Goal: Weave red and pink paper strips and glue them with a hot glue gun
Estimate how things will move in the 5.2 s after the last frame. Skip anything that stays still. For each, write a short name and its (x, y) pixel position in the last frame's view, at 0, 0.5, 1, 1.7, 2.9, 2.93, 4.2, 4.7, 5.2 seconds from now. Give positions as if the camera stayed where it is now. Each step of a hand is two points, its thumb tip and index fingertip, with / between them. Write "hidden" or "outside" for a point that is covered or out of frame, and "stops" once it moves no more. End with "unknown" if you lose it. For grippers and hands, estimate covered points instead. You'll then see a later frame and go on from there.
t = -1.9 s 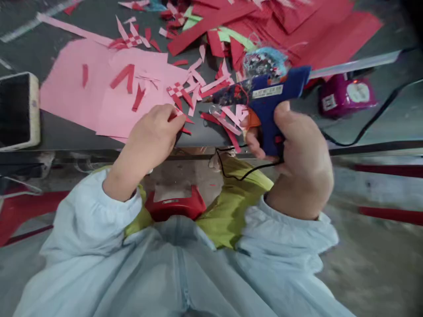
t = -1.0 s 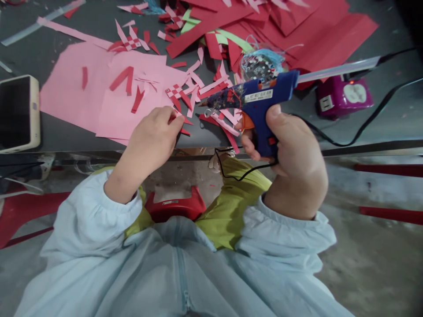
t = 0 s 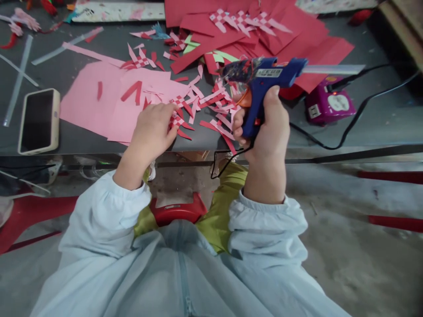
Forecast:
blue hot glue gun: (264, 79) (236, 78) (235, 77) (223, 82) (241, 83) (241, 83) (226, 91) (218, 91) (230, 90)
red and pink woven paper fish: (176, 121) (174, 116) (180, 110) (182, 119) (175, 107) (175, 107) (170, 95) (182, 96) (162, 87)
left hand: (174, 126)/(178, 112) (168, 124)/(178, 100) (178, 120)/(178, 97) (175, 119)/(177, 104) (168, 111)/(163, 99) (168, 111)/(163, 99) (164, 91)/(152, 89) (182, 87)/(161, 91) (160, 76)/(139, 83)
right hand: (270, 85)/(241, 109) (228, 82)/(212, 99) (200, 103)/(207, 99) (189, 117)/(201, 106) (204, 111)/(214, 109) (204, 110)/(213, 110) (190, 121)/(202, 112) (182, 120)/(197, 119) (197, 108)/(209, 110)

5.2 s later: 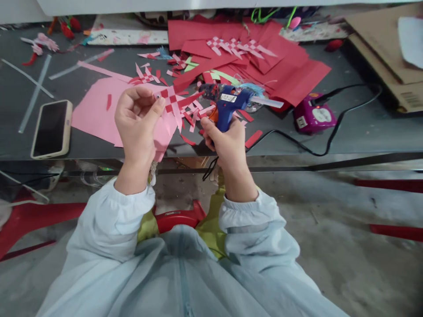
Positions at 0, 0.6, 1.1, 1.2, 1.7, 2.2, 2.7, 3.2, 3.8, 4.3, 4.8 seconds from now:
blue hot glue gun: (227, 103) (229, 100) (229, 100) (230, 100) (239, 99) (221, 110) (208, 123) (217, 119) (233, 109) (249, 99) (245, 95)
red and pink woven paper fish: (169, 100) (185, 106) (195, 112) (193, 112) (163, 97) (122, 90) (131, 127) (131, 132) stops
left hand: (169, 92)/(149, 96) (185, 102)/(162, 104) (199, 117)/(180, 115) (195, 114)/(177, 112) (162, 100)/(148, 102) (126, 91)/(103, 90) (130, 130)/(123, 116) (107, 124)/(110, 117) (122, 121)/(125, 116) (160, 123)/(166, 119) (180, 113)/(179, 108)
right hand: (198, 118)/(209, 120) (204, 111)/(205, 113) (194, 122)/(206, 119) (195, 122)/(207, 116) (203, 121)/(215, 114) (193, 140)/(204, 126) (188, 156)/(194, 138) (195, 137)/(201, 133) (200, 140)/(216, 126) (213, 114)/(223, 113) (212, 114)/(219, 110)

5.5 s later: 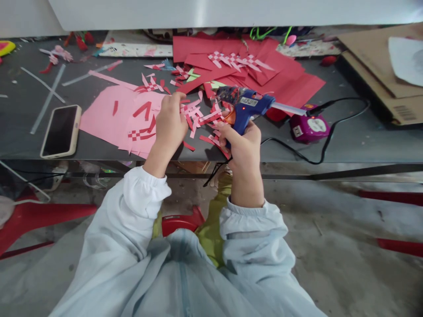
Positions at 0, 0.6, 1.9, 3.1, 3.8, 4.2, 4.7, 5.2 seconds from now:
blue hot glue gun: (247, 107) (241, 114) (228, 141) (215, 145) stops
red and pink woven paper fish: (185, 109) (181, 135) (175, 144) stops
left hand: (175, 115)/(184, 99) (176, 135)/(178, 123) (171, 154)/(178, 153) (166, 153)/(169, 157) (168, 151)/(166, 150) (171, 149)/(166, 151) stops
right hand: (216, 123)/(225, 121) (219, 128)/(223, 131) (213, 152)/(229, 169) (204, 157)/(213, 171) (203, 157)/(221, 177) stops

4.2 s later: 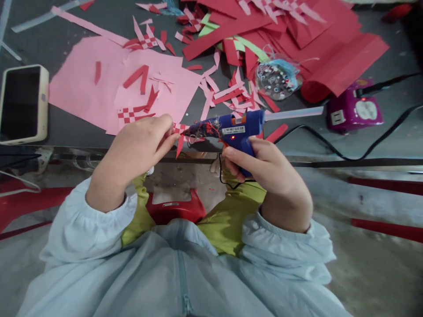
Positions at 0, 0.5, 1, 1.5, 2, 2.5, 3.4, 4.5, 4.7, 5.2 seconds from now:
blue hot glue gun: (235, 134) (235, 134) (234, 134) (235, 134) (236, 134) (247, 130) (259, 123) (259, 122) (259, 123) (274, 119)
left hand: (173, 136)/(167, 137) (171, 135)/(168, 140) (170, 135)/(169, 140) (171, 134)/(169, 141) (171, 137)/(178, 137) (172, 139)/(177, 137) (173, 141)/(177, 139) (174, 141)/(178, 140) (175, 142)/(179, 141) (176, 137)/(181, 130)
right hand: (218, 150)/(236, 176) (218, 150)/(237, 175) (218, 150)/(237, 175) (218, 149)/(237, 176) (219, 151)/(237, 170) (226, 146)/(244, 166) (236, 139)/(239, 148) (237, 139)/(238, 146) (238, 140)/(238, 147) (246, 137)/(247, 145)

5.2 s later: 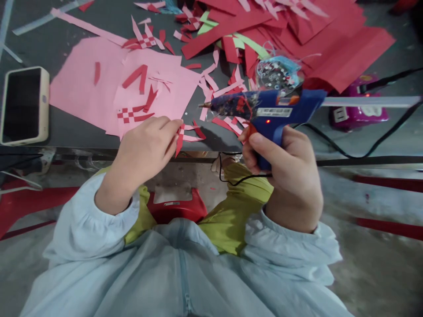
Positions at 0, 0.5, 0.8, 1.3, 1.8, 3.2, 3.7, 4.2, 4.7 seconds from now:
blue hot glue gun: (272, 117) (357, 101) (350, 95) (301, 85) (255, 86) (261, 87) (269, 85) (235, 97) (251, 91)
red and pink woven paper fish: (180, 130) (180, 126) (179, 126) (188, 121) (196, 124) (194, 129) (191, 129) (197, 134) (191, 133)
left hand: (175, 136)/(180, 129) (176, 133)/(183, 120) (174, 133)/(183, 117) (179, 127)/(187, 99) (186, 123)/(185, 104) (188, 140)/(168, 120) (185, 141)/(170, 120) (196, 145)/(181, 125) (188, 144)/(176, 122)
right hand: (245, 136)/(246, 144) (300, 121)/(289, 129) (298, 115)/(285, 122) (242, 111)/(255, 108) (216, 107)/(221, 114) (212, 123)/(226, 112) (213, 122)/(230, 110) (196, 143)/(210, 121) (210, 131)/(222, 116)

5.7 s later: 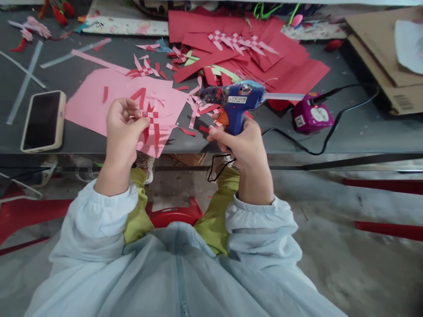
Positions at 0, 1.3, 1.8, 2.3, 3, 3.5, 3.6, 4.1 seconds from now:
blue hot glue gun: (236, 105) (229, 108) (226, 112) (229, 112) stops
red and pink woven paper fish: (151, 118) (163, 140) (163, 143) (167, 143) (170, 144) stops
left hand: (158, 117)/(135, 109) (157, 144)/(156, 139) (165, 153)/(161, 143) (173, 150)/(168, 143) (174, 153)/(174, 148) (175, 152)/(174, 144) (176, 153)/(174, 146) (176, 151)/(174, 149)
right hand: (205, 131)/(215, 121) (207, 127)/(209, 127) (203, 131)/(208, 130) (208, 131)/(210, 131) stops

